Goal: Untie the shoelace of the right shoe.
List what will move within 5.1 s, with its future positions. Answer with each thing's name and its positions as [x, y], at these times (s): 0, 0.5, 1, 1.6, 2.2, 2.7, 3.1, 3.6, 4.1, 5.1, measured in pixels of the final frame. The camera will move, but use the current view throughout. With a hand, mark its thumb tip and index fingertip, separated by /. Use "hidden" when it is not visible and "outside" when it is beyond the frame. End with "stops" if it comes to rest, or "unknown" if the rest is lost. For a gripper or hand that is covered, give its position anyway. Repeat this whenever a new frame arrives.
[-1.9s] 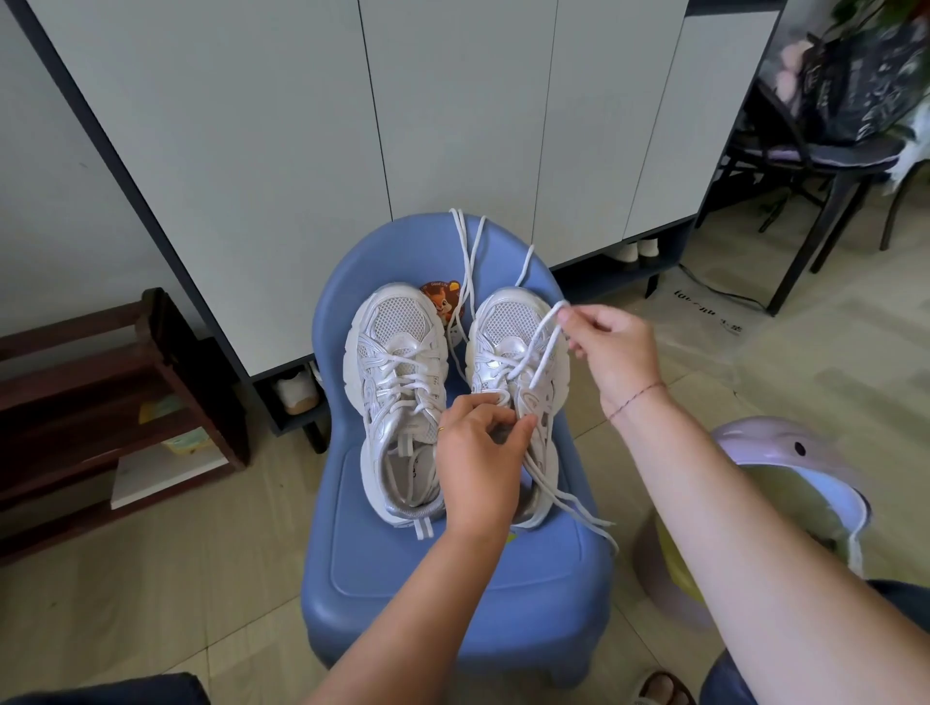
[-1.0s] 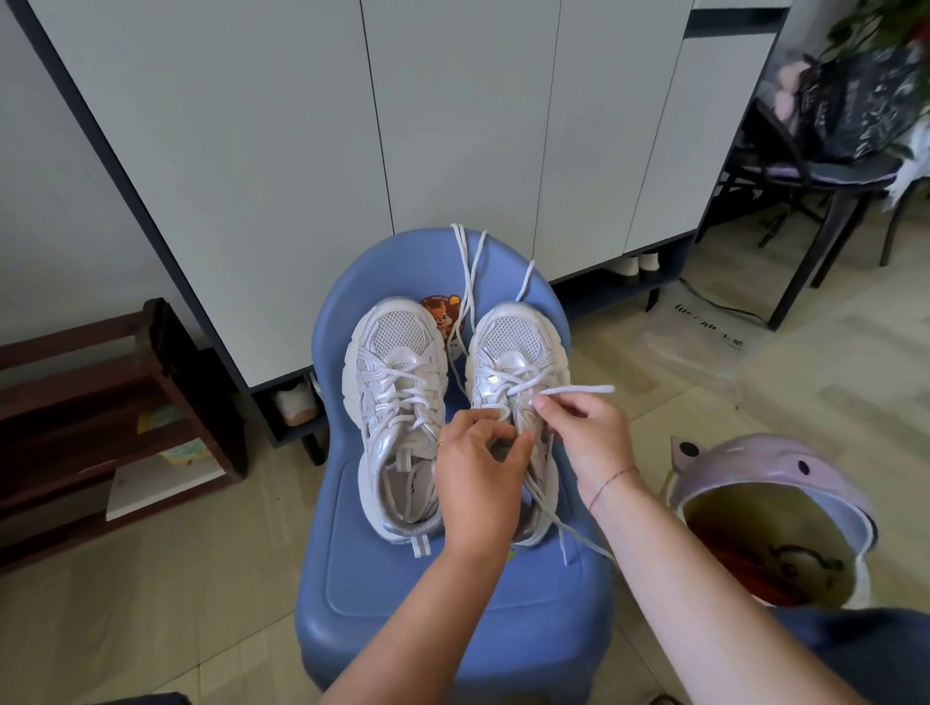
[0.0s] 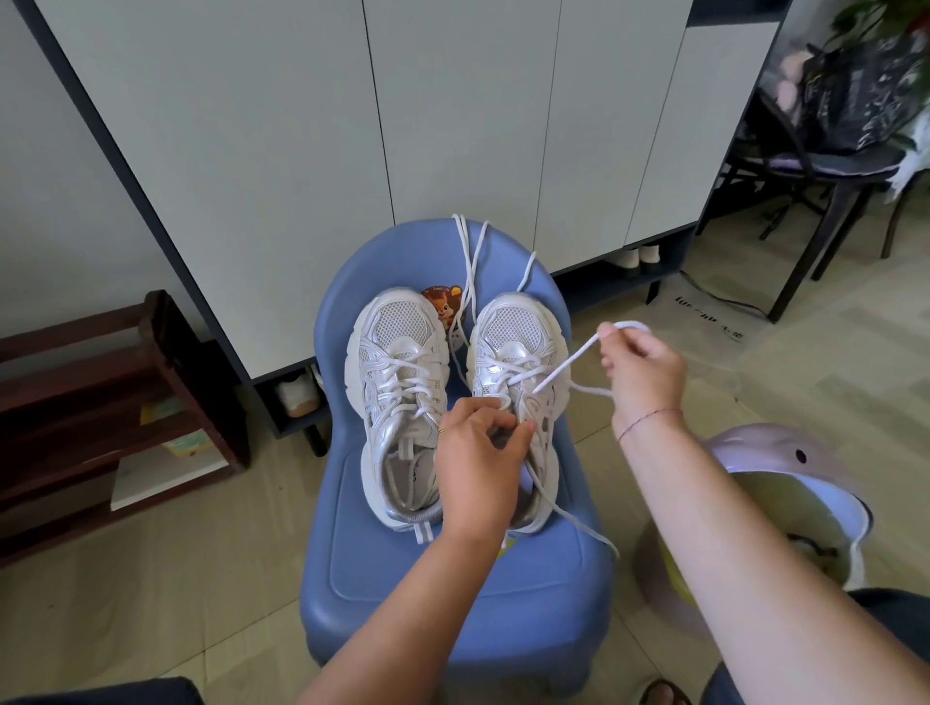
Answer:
white shoelace: [573, 359] [544, 384] [573, 346] [515, 378] [502, 388] [498, 376] [519, 356] [503, 367] [514, 373] [507, 374]
left hand: [531, 418]/[524, 429] [532, 415]/[522, 429] [531, 418]/[523, 432] [495, 422]/[491, 400] stops
right hand: [601, 323]/[595, 334] [543, 368]/[545, 384] [596, 304]/[597, 303] [508, 367]/[500, 360] [494, 368]/[490, 377] [477, 376]/[474, 358] [524, 310]/[521, 310] [481, 369]/[497, 376] [511, 328]/[505, 307] [509, 355]/[506, 339]

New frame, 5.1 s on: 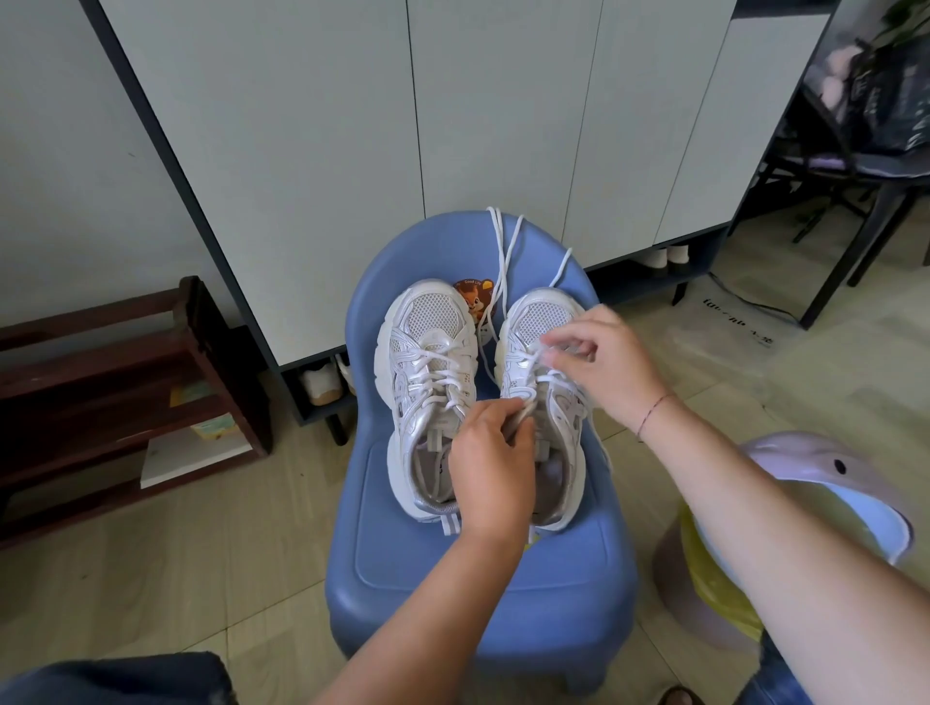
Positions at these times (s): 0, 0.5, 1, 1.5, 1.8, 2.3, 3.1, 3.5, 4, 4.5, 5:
white shoelace: [539, 369] [537, 372] [564, 349] [529, 375] [550, 357] [559, 372] [558, 381] [558, 366] [552, 380] [566, 359] [574, 337]
left hand: [524, 413]/[523, 394] [524, 411]/[522, 392] [524, 410]/[523, 394] [525, 411]/[526, 396] [524, 411]/[523, 394] [528, 407]/[519, 391] [552, 394]/[544, 393] [558, 402]/[546, 404] [553, 399]/[552, 408] stops
right hand: [541, 351]/[539, 334] [536, 350]/[535, 358] [602, 289]/[594, 293] [512, 375]/[513, 367] [548, 318]/[567, 329] [600, 320]/[580, 349] [557, 372]/[565, 377] [568, 344]/[570, 351] [554, 376]/[557, 370] [574, 338]/[575, 342] [599, 279]/[588, 287]

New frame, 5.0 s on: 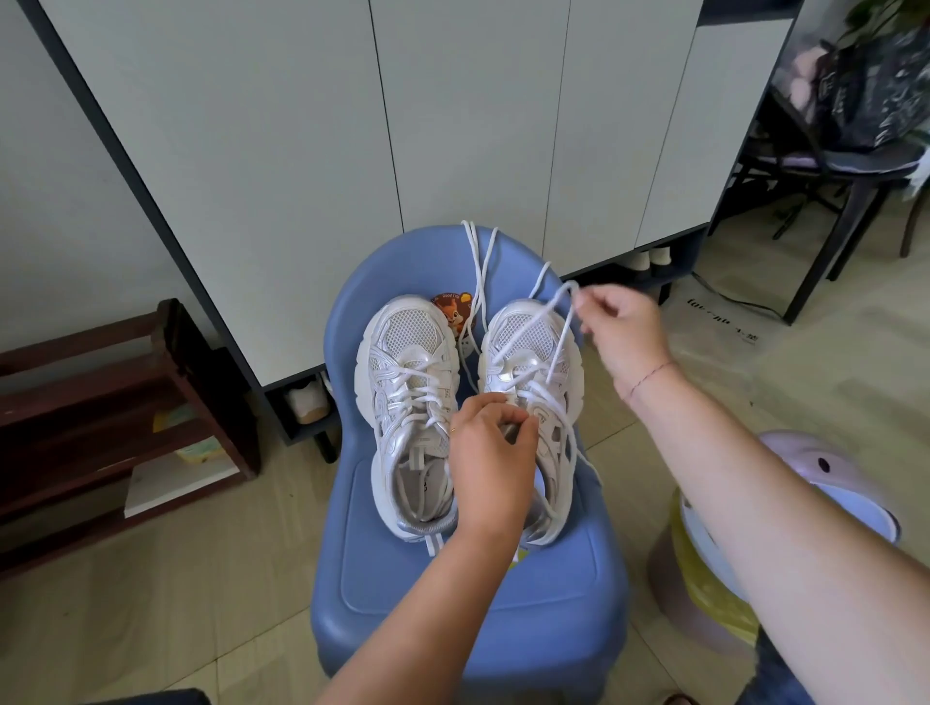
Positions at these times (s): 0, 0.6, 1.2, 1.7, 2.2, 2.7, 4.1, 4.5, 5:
white shoelace: [552, 349] [533, 385] [558, 376] [568, 346] [551, 374] [567, 353] [516, 386] [541, 367] [513, 389]
left hand: [531, 413]/[534, 422] [531, 412]/[535, 419] [526, 414]/[534, 420] [530, 415]/[533, 422] [530, 413]/[534, 420] [532, 415]/[531, 420] [503, 419]/[503, 399] stops
right hand: [574, 290]/[564, 297] [535, 389]/[542, 390] [550, 378]/[552, 382] [589, 285]/[586, 295] [565, 334]/[559, 344] [579, 303]/[575, 319] [521, 360]/[513, 361] [553, 329]/[553, 326] [507, 369]/[506, 374]

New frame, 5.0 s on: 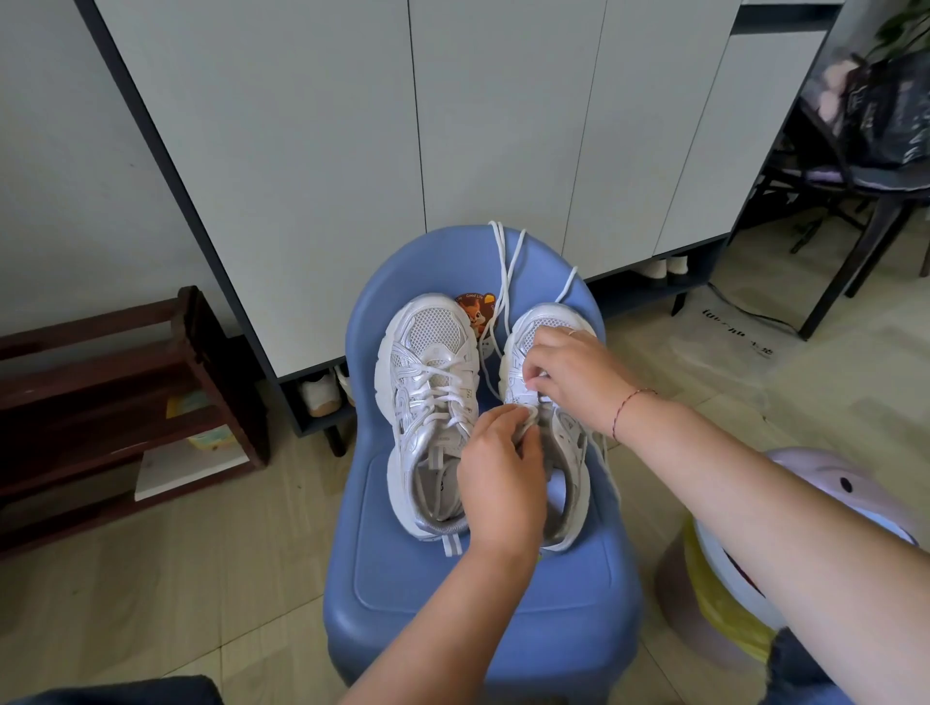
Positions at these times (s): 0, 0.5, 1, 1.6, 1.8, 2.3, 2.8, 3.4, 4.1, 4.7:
white shoelace: [535, 392] [568, 362] [541, 379] [571, 356] [548, 382] [538, 391] [581, 377] [535, 385] [609, 345] [586, 379]
left hand: [526, 422]/[530, 407] [524, 423]/[526, 405] [527, 421]/[529, 404] [525, 423]/[527, 405] [526, 421]/[528, 403] [527, 421]/[531, 403] [525, 424]/[529, 406] [528, 419]/[530, 401] [524, 424]/[530, 407] [549, 412]/[530, 402]
right hand: [530, 372]/[529, 377] [603, 315]/[599, 314] [526, 377]/[521, 379] [605, 302]/[599, 305] [539, 353]/[535, 342] [538, 371]/[531, 378] [630, 282]/[624, 285] [530, 372]/[525, 379] [629, 266]/[620, 271] [588, 366]/[585, 359]

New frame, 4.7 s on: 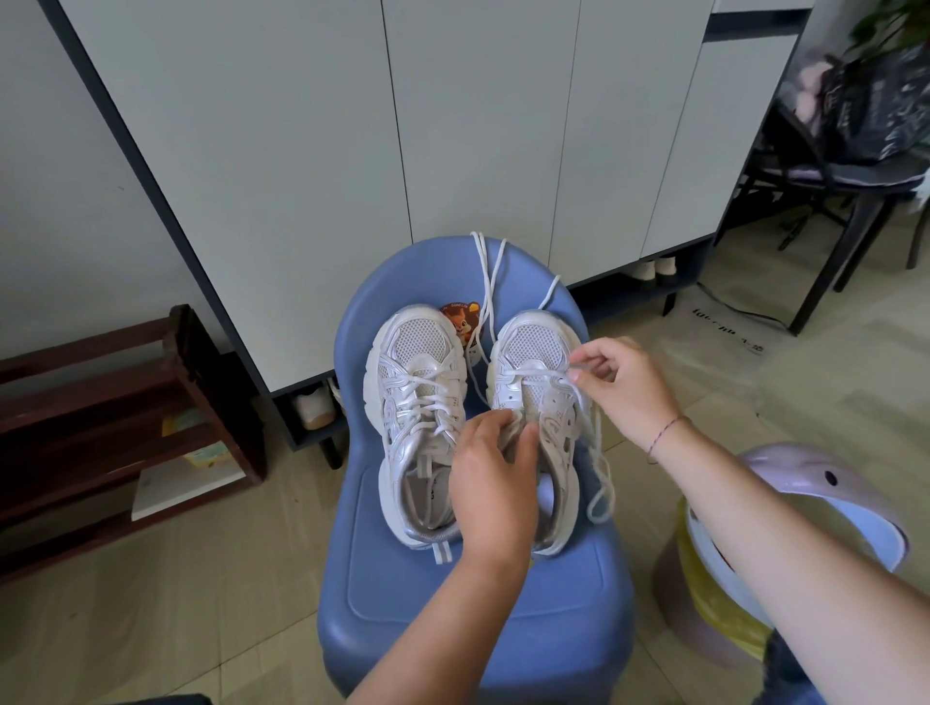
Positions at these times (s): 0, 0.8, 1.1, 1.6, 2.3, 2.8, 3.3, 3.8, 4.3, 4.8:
white shoelace: [570, 384] [534, 376] [525, 381] [525, 382] [533, 371] [532, 369] [534, 375] [544, 372] [550, 377] [530, 370]
left hand: [532, 418]/[514, 408] [555, 428]/[522, 399] stops
right hand: [571, 371]/[568, 364] [538, 366]/[541, 366] [525, 382]/[530, 387] [526, 382]/[530, 382] [535, 360]/[540, 374] [533, 359]/[533, 348] [519, 369]/[531, 362] [550, 353]/[547, 366] [571, 337]/[569, 337] [528, 364]/[545, 380]

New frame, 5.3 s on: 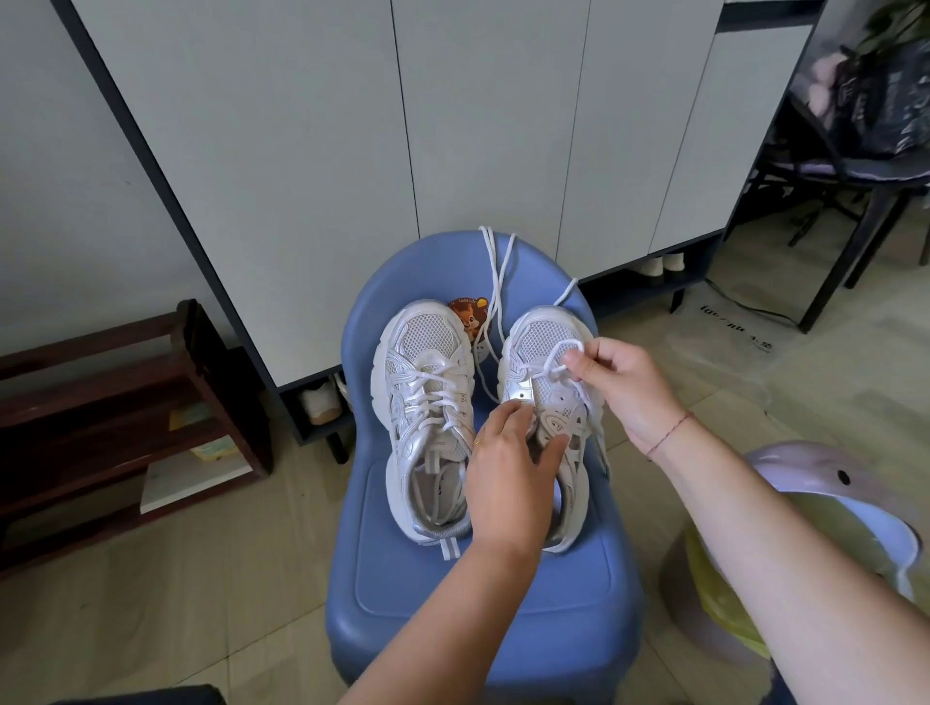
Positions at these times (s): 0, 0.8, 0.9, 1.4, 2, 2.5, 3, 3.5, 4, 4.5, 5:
white shoelace: [561, 366] [563, 362] [557, 354] [538, 354] [558, 390] [538, 386] [568, 381] [575, 385] [555, 383] [537, 374] [567, 374]
left hand: [563, 428]/[533, 399] [566, 430]/[531, 396] [566, 429]/[531, 396] [565, 430]/[532, 395] [565, 429]/[534, 399] [563, 429]/[533, 396] [570, 427]/[540, 403] [521, 390]/[513, 405] [518, 389]/[515, 421] [531, 388]/[518, 406] [515, 377]/[496, 404]
right hand: [562, 355]/[560, 371] [574, 350]/[582, 350] [563, 322]/[566, 319] [515, 349]/[527, 352] [553, 393]/[561, 388] [532, 379]/[549, 388] [570, 360]/[560, 375] [596, 379]/[580, 389] [560, 373]/[556, 370] [538, 365]/[548, 383] [576, 364]/[562, 378]

